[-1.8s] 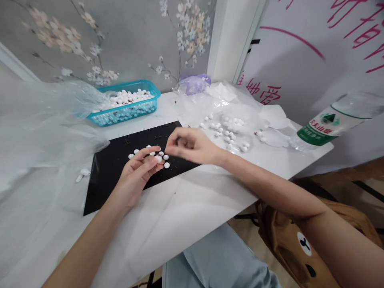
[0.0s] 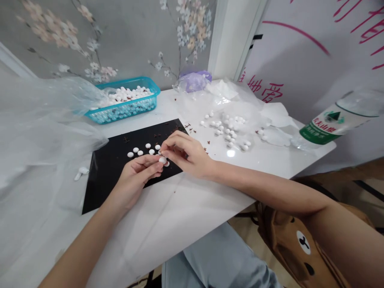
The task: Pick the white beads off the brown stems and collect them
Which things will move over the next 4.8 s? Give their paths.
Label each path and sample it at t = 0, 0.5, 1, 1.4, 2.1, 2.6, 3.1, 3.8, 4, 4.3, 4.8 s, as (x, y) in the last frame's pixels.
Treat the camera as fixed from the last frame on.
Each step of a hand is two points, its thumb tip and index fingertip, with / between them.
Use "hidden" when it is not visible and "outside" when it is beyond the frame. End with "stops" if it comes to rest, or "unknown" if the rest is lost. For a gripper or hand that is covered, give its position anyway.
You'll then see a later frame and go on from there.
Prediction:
white bead: (163, 160) (158, 158) (158, 159) (159, 160) (150, 157) hidden hidden hidden hidden hidden hidden
left hand: (162, 164)/(161, 161) (159, 162)/(158, 163) (159, 162)/(158, 165) (159, 162)/(157, 165) (144, 164)/(143, 162) (150, 170)/(150, 166) (152, 167)/(151, 161) (146, 152)/(149, 148) (141, 148)/(140, 141) (142, 149)/(141, 146) (141, 149)/(142, 147)
right hand: (165, 152)/(163, 153) (163, 162)/(159, 156) (160, 164)/(158, 156) (160, 164)/(157, 159) (164, 160)/(160, 160) (167, 154)/(164, 148) (166, 156)/(167, 150) (168, 156)/(166, 152) (167, 157)/(165, 152) (168, 151)/(162, 147) (214, 144)/(214, 143)

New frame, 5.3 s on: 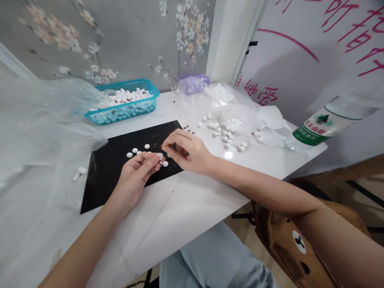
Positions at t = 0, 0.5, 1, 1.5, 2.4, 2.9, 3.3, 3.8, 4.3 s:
white bead: (160, 156) (160, 159) (159, 157) (157, 156) (166, 164) stops
left hand: (157, 157)/(156, 159) (158, 158)/(157, 163) (156, 158)/(155, 162) (154, 155)/(153, 159) (148, 166)/(148, 164) (154, 166)/(157, 158) (151, 162)/(154, 161) (152, 163)/(155, 158) (153, 162)/(159, 157)
right hand: (166, 149)/(163, 150) (166, 156)/(160, 157) (161, 162)/(157, 158) (163, 159)/(159, 151) (168, 165)/(163, 160) (167, 163)/(163, 159) (177, 137)/(175, 136) (193, 120)/(192, 122) (206, 150)/(202, 152)

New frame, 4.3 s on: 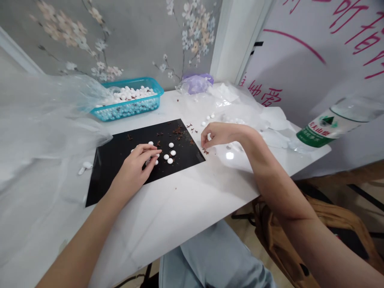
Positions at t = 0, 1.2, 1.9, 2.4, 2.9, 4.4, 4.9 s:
white bead: hidden (162, 152) (162, 153) (164, 154) (165, 153) (162, 152) (175, 135)
right hand: (208, 148)/(205, 150) (171, 151)/(173, 153) (169, 153)/(171, 155) (170, 150)/(172, 154) (169, 154)/(172, 154) (165, 158)/(169, 159) (178, 137)/(180, 135)

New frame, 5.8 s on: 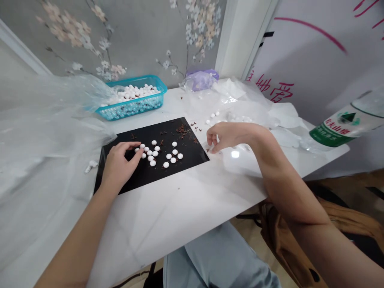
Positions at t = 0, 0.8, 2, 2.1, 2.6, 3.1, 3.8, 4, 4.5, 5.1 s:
left hand: (141, 150)/(141, 147) (148, 151)/(145, 141) (151, 163)/(147, 159) (152, 166)/(148, 153) (143, 161)/(146, 153) (163, 168)/(154, 137) (181, 154)/(178, 146) (176, 149)/(175, 143) (176, 144)/(175, 144) (174, 144)/(174, 147)
right hand: (215, 153)/(212, 147) (207, 146)/(205, 147) (206, 147)/(203, 147) (206, 147)/(203, 147) (207, 147)/(203, 147) (206, 147)/(203, 148) (202, 145)/(200, 147) (201, 145)/(199, 147) (182, 138)/(180, 142) (180, 143)/(177, 145)

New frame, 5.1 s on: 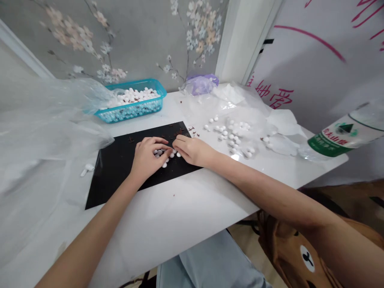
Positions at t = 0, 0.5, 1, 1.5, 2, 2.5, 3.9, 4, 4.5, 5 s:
white bead: hidden hidden hidden hidden hidden hidden (157, 145) (157, 145) (167, 147) (169, 147)
left hand: (171, 150)/(171, 152) (174, 150)/(172, 151) (175, 150)/(173, 152) (173, 149)/(173, 153) (172, 150)/(172, 154) (172, 150)/(171, 153) (160, 146)/(156, 142) (161, 146)/(156, 140) (168, 149)/(163, 141) (165, 149)/(161, 148)
right hand: (177, 149)/(174, 150) (181, 148)/(177, 149) (182, 148)/(177, 151) (184, 153)/(177, 153) (180, 156)/(173, 153) (181, 152)/(174, 154) (180, 142)/(179, 145) (180, 143)/(179, 146) (173, 149)/(169, 147) (172, 150)/(171, 150)

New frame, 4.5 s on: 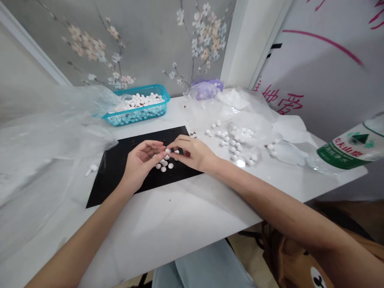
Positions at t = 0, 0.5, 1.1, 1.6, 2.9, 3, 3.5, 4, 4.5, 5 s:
white bead: (176, 152) (176, 152) (176, 152) (176, 152) (167, 150) stops
left hand: (166, 154)/(162, 146) (164, 153)/(160, 152) (142, 150)/(149, 149) (137, 152)/(141, 152) (162, 151)/(161, 149) (164, 152)/(163, 150) (159, 149)/(160, 145) (163, 150)/(163, 149) stops
right hand: (171, 154)/(167, 152) (170, 155)/(170, 154) (209, 149)/(214, 150) (181, 145)/(178, 144) (170, 154)/(168, 151) (170, 153)/(169, 149) (170, 153)/(168, 149) (170, 152)/(169, 149) (168, 153)/(168, 149) (169, 156)/(167, 152)

